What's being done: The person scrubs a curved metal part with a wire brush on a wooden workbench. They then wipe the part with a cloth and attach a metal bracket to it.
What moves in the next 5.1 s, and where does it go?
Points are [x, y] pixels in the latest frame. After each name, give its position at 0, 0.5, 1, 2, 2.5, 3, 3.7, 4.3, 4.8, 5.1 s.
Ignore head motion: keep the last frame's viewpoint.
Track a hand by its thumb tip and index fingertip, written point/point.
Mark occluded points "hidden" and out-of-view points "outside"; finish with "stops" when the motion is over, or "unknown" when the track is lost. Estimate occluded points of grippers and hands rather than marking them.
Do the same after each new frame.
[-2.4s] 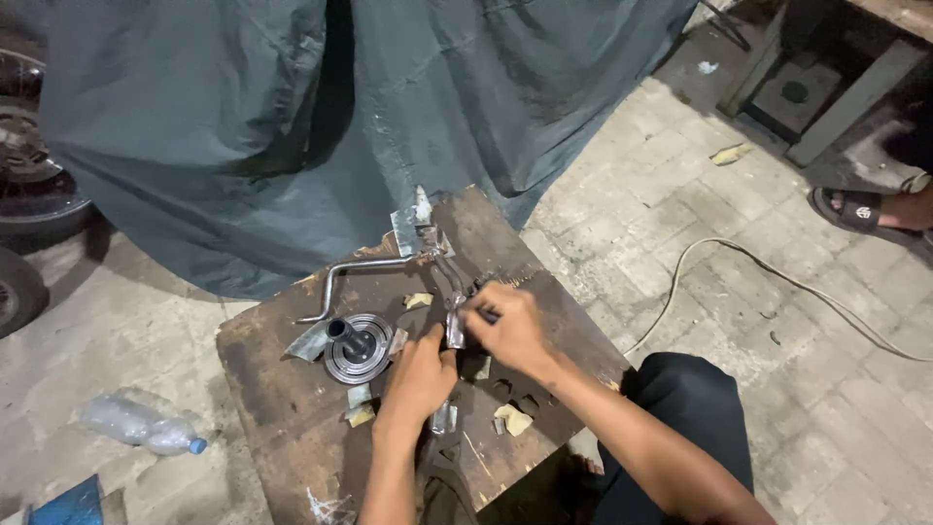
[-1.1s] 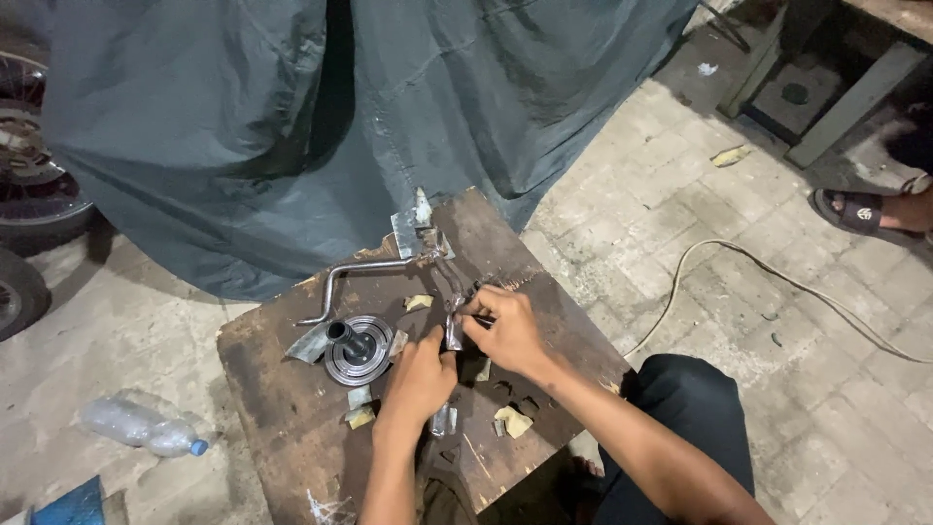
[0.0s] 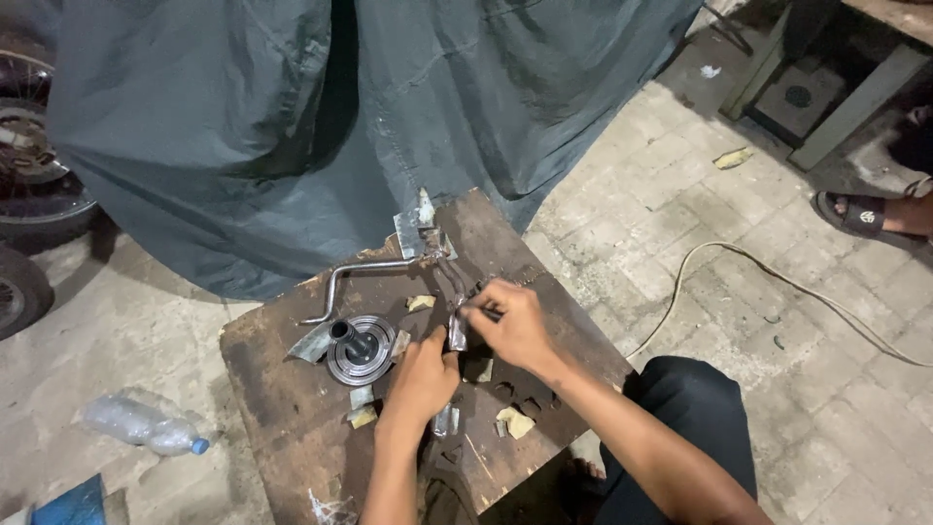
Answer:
small flat metal scraper blade: [488, 312] [488, 319] [489, 318] [486, 336] [486, 337] [487, 340] [486, 317] [486, 321] [485, 312] [486, 307]
left hand: [459, 358]/[447, 336] [456, 356]/[445, 334] [456, 359]/[446, 336] [450, 353]/[443, 334] [434, 344]/[433, 327] [435, 347]/[436, 330] [451, 356]/[445, 334] stops
right hand: [467, 314]/[470, 313] [468, 327]/[471, 323] [469, 324]/[471, 321] [465, 338]/[467, 340] [464, 340]/[469, 340] [464, 344]/[470, 341] [467, 323]/[472, 323] [470, 327]/[475, 325] [469, 313]/[475, 313] [471, 306]/[474, 308]

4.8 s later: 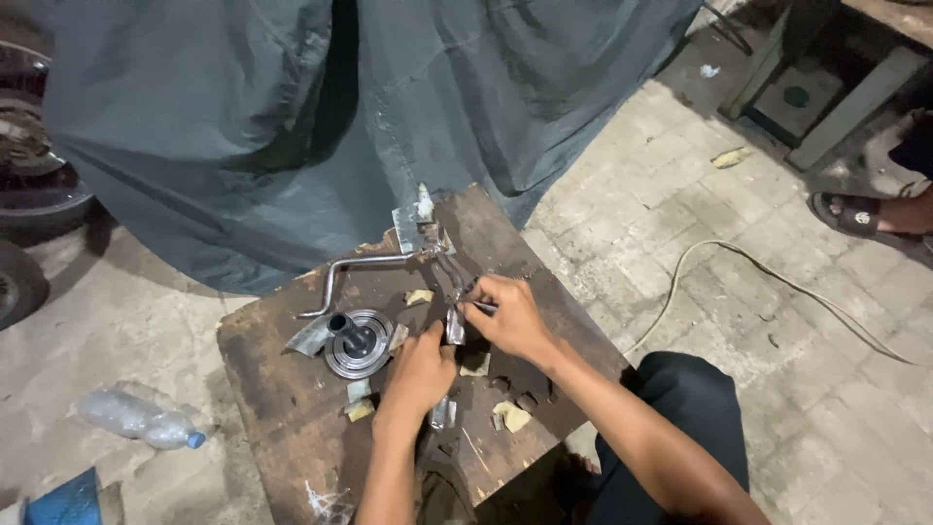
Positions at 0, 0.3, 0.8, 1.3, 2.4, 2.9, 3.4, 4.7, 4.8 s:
small flat metal scraper blade: [483, 306] [483, 302] [486, 319] [484, 318] [468, 330] [472, 311] [471, 319] stops
right hand: [466, 307]/[472, 308] [468, 300]/[471, 302] [464, 320]/[471, 320] [464, 318]/[472, 319] [489, 333]/[474, 333] [490, 324]/[466, 310] [492, 342]/[458, 309] stops

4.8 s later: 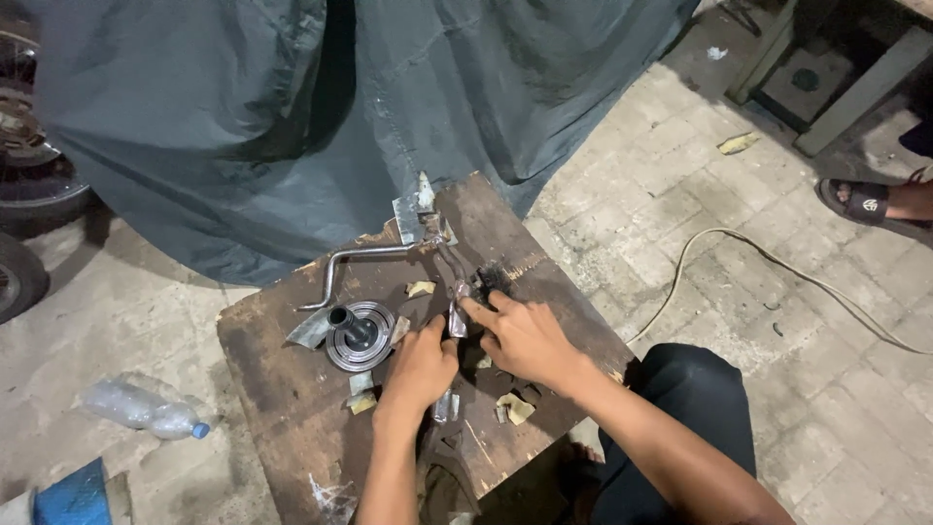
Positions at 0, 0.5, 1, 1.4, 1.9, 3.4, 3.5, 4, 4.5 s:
small flat metal scraper blade: [475, 316] [482, 307] [474, 338] [479, 344] [484, 315] [482, 308] [478, 301] [476, 316] [476, 322]
right hand: [493, 337]/[461, 301] [481, 319]/[473, 291] [466, 369]/[447, 318] [466, 376]/[454, 324] [478, 340]/[476, 333] [472, 315]/[476, 326] [485, 312]/[476, 320] [465, 325]/[467, 316] [465, 326]/[469, 325]

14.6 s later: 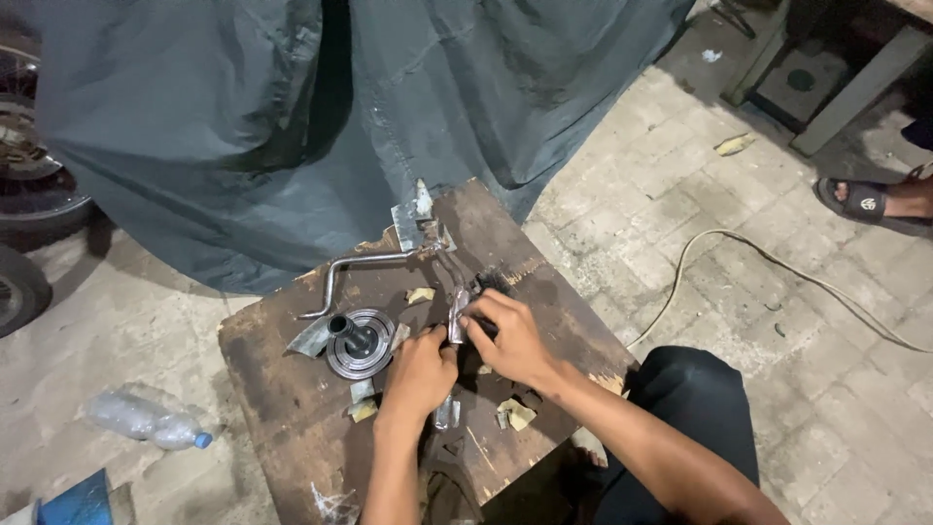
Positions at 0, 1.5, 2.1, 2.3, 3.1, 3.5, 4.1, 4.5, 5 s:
small flat metal scraper blade: [483, 325] [476, 342] [478, 310] [477, 326] [477, 330] [476, 325] [476, 347] [469, 341] [476, 312]
left hand: [448, 353]/[445, 335] [441, 354]/[450, 355] [441, 351]/[444, 359] [441, 352]/[445, 356] [447, 354]/[447, 336] [439, 353]/[445, 360] [440, 351]/[448, 349] [438, 353]/[442, 331] [444, 352]/[440, 328]
right hand: [468, 319]/[466, 321] [460, 335]/[453, 336] [463, 301]/[464, 313] [459, 319]/[465, 329] [461, 324]/[462, 329] [459, 317]/[461, 324] [469, 353]/[454, 337] [481, 340]/[463, 339] [489, 315]/[464, 302]

